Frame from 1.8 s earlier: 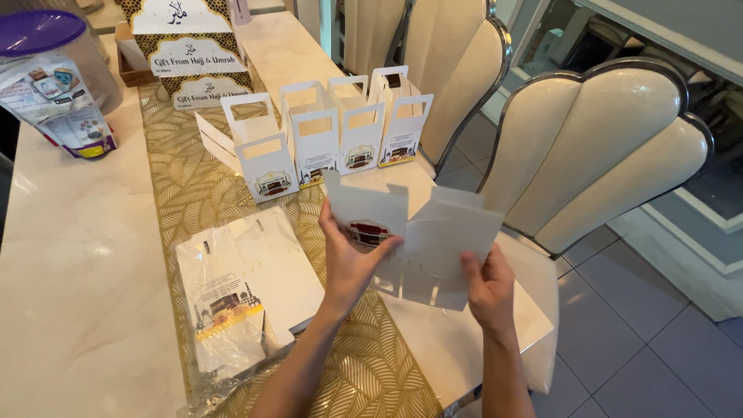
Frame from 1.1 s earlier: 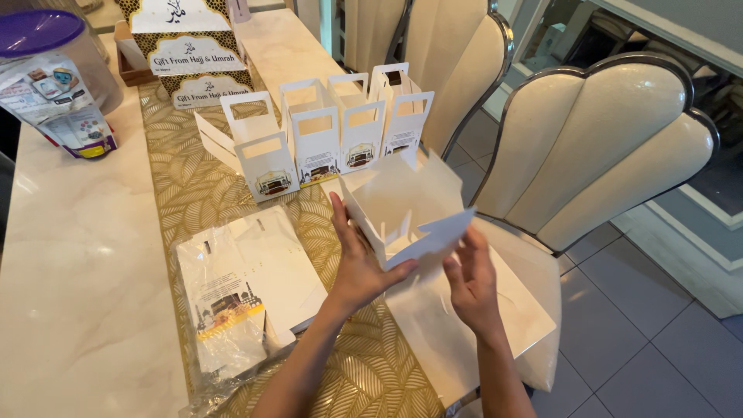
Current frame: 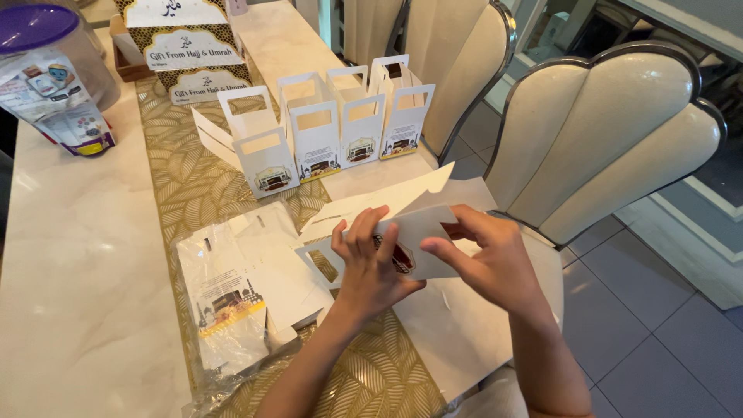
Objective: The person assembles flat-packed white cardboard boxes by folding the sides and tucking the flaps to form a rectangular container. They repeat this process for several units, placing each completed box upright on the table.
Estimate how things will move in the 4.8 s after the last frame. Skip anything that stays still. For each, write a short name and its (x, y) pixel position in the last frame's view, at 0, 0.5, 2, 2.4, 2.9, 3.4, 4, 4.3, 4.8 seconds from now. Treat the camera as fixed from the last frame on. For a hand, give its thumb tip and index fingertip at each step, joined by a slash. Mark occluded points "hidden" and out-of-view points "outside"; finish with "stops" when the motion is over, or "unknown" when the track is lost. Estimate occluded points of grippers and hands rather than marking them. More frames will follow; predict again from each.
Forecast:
white cardboard gift box with handles: (392, 232) (396, 230) (387, 218) (387, 218) (379, 226) (385, 227) (389, 234) (395, 230) (401, 225)
left hand: (425, 274)/(392, 225) (428, 274)/(405, 239) (416, 261)/(385, 223) (426, 259)/(385, 219) (420, 250)/(378, 224) (412, 251)/(390, 236) (425, 263)/(401, 244) (446, 280)/(405, 244) (434, 278)/(419, 239)
right hand: (427, 244)/(433, 216) (428, 222)/(419, 202) (439, 247)/(444, 223) (419, 267)/(427, 247) (414, 252)/(417, 247) (407, 246)/(410, 239) (408, 236)/(409, 228) (414, 236)/(424, 214) (441, 244)/(442, 191)

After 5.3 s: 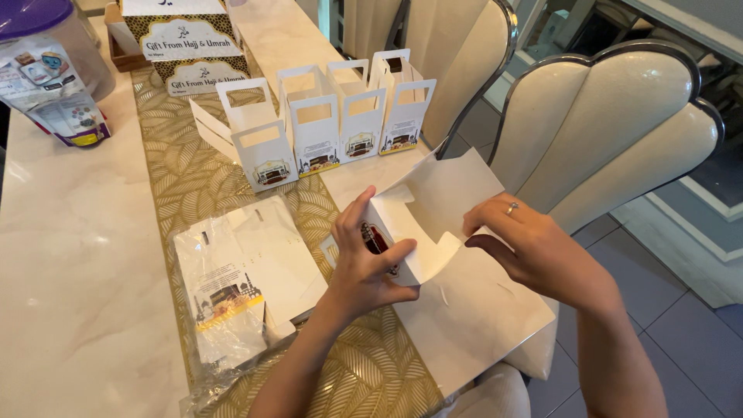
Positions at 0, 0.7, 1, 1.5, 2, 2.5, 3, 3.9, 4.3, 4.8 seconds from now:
white cardboard gift box with handles: (416, 223) (412, 227) (417, 223) (421, 227) (426, 231) (416, 233) (408, 233) (411, 238) (417, 258) (422, 255)
left hand: (422, 289)/(411, 240) (410, 283)/(389, 232) (411, 288)/(380, 227) (424, 300)/(377, 221) (421, 305)/(362, 230) (423, 308)/(378, 239) (428, 307)/(418, 257) (424, 320)/(409, 257) (421, 331)/(413, 259) (412, 337)/(396, 260)
right hand: (473, 244)/(472, 229) (434, 261)/(438, 248) (426, 267)/(431, 260) (417, 283)/(415, 284) (443, 278)/(453, 279) (463, 261)/(462, 238) (435, 242)/(432, 226) (455, 234)/(458, 219) (462, 211)/(453, 198) (462, 252)/(438, 219)

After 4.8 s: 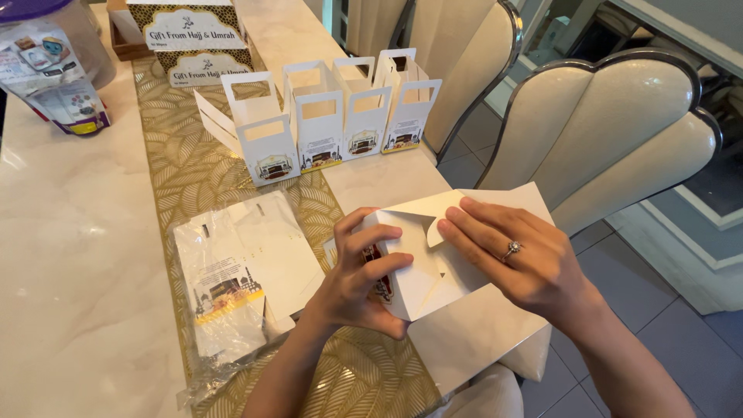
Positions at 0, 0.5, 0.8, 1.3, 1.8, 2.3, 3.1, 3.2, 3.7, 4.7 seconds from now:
white cardboard gift box with handles: (430, 253) (429, 254) (431, 256) (448, 296) (422, 263) (418, 268) (404, 250) (406, 257) (416, 269) (423, 236)
left hand: (416, 335)/(403, 257) (421, 331)/(409, 258) (418, 330)/(411, 256) (398, 361)/(411, 254) (391, 247)/(398, 205) (416, 254)/(412, 240) (410, 260)/(415, 242) (407, 256)/(413, 241) (420, 270)/(393, 191) (416, 279)/(371, 179)
right hand: (471, 251)/(448, 217) (463, 264)/(452, 246) (478, 270)/(448, 247) (448, 252)/(465, 247) (479, 223)/(484, 234) (452, 243)/(451, 243) (418, 263)/(420, 237) (428, 251)/(426, 232) (480, 231)/(477, 234) (448, 273)/(452, 257)

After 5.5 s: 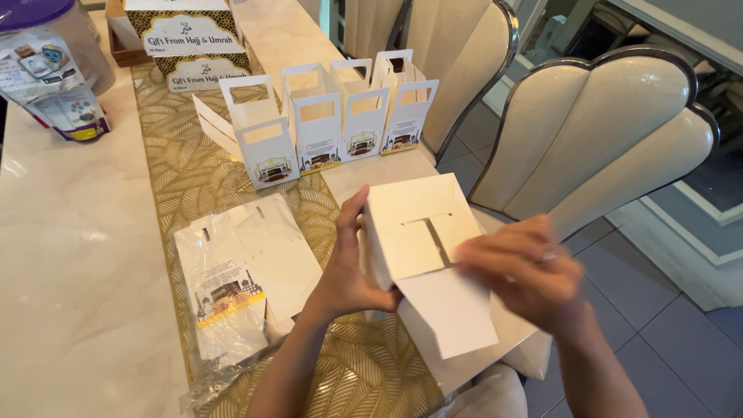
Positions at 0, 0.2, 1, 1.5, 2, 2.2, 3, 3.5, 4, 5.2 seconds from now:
white cardboard gift box with handles: (424, 246) (423, 245) (387, 303) (386, 311) (387, 310) (395, 307) (390, 275) (409, 260) (417, 236) (403, 229)
thin white tape backing strip: hidden hidden hidden hidden (421, 242) (500, 218) (441, 286) hidden hidden hidden
left hand: (404, 298)/(362, 189) (407, 286)/(369, 184) (407, 266)/(410, 240) (408, 269)/(410, 247) (406, 268)/(413, 242) (390, 258)/(391, 241) (380, 245)/(380, 235) (400, 258)/(370, 204) (416, 301)/(387, 231) (427, 297)/(418, 276)
right hand: (461, 266)/(466, 254) (483, 281)/(486, 265) (421, 242)/(425, 234) (418, 257)/(418, 240) (421, 237)/(437, 232) (510, 203)/(508, 203) (447, 272)/(441, 273) (456, 235)/(453, 237) (471, 237)/(473, 246) (447, 244)/(456, 232)

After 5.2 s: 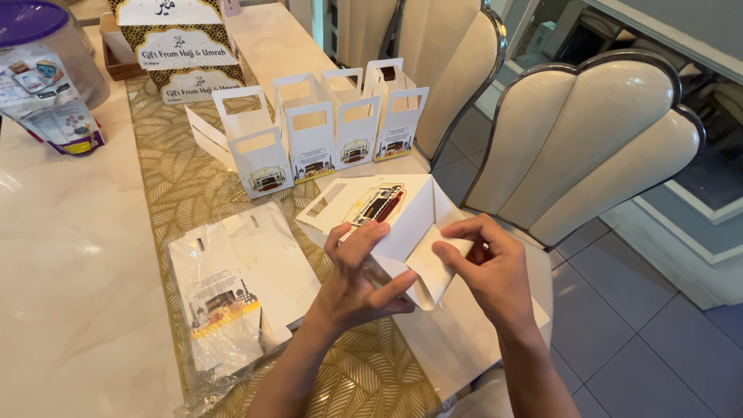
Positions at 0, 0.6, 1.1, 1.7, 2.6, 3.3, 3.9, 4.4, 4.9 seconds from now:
white cardboard gift box with handles: (395, 232) (391, 231) (394, 232) (414, 240) (430, 262) (436, 264) (416, 223) (382, 211) (123, 180)
left hand: (421, 299)/(409, 278) (427, 301)/(415, 283) (421, 306)/(416, 269) (416, 306)/(405, 253) (421, 359)/(386, 252) (418, 337)/(379, 238) (347, 223)/(382, 226) (364, 265)/(316, 209) (203, 217)/(99, 234)
right hand: (438, 246)/(447, 234) (446, 241)/(458, 232) (443, 255)/(462, 232) (436, 277)/(445, 267) (462, 303)/(472, 304) (494, 287)/(504, 288) (429, 255)/(441, 212) (428, 193)/(390, 199) (345, 199)/(326, 210)

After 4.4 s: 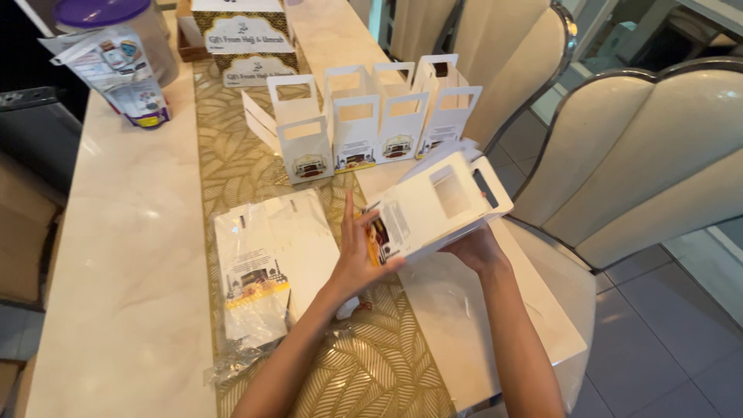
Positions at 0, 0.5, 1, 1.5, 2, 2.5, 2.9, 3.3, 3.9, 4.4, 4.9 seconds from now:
white cardboard gift box with handles: (430, 209) (188, 149) (230, 130) (250, 134) (244, 145) stops
stack of flat boxes in clear plastic wrap: (279, 269) (279, 269) (279, 269) (279, 269) (282, 259) (268, 272) (275, 272) (276, 270) (271, 264) (288, 257) (280, 262)
left hand: (402, 260)/(361, 198) (254, 192)/(163, 197) (285, 166)/(200, 150) (271, 170)/(233, 155) (283, 208)/(259, 185) (277, 301)/(277, 280) (283, 319)/(272, 318) (276, 320)/(263, 323) (263, 264)/(230, 248) (275, 203)/(261, 186) (331, 208)/(299, 185)
right hand: (477, 195)/(436, 196) (390, 191)/(370, 199) (331, 179)/(331, 161) (333, 164)/(332, 146) (319, 213)/(313, 207) (308, 309)/(290, 285) (309, 295)/(298, 287) (315, 285)/(311, 280) (295, 248)/(295, 229) (316, 180)/(320, 184) (324, 174)/(318, 185)

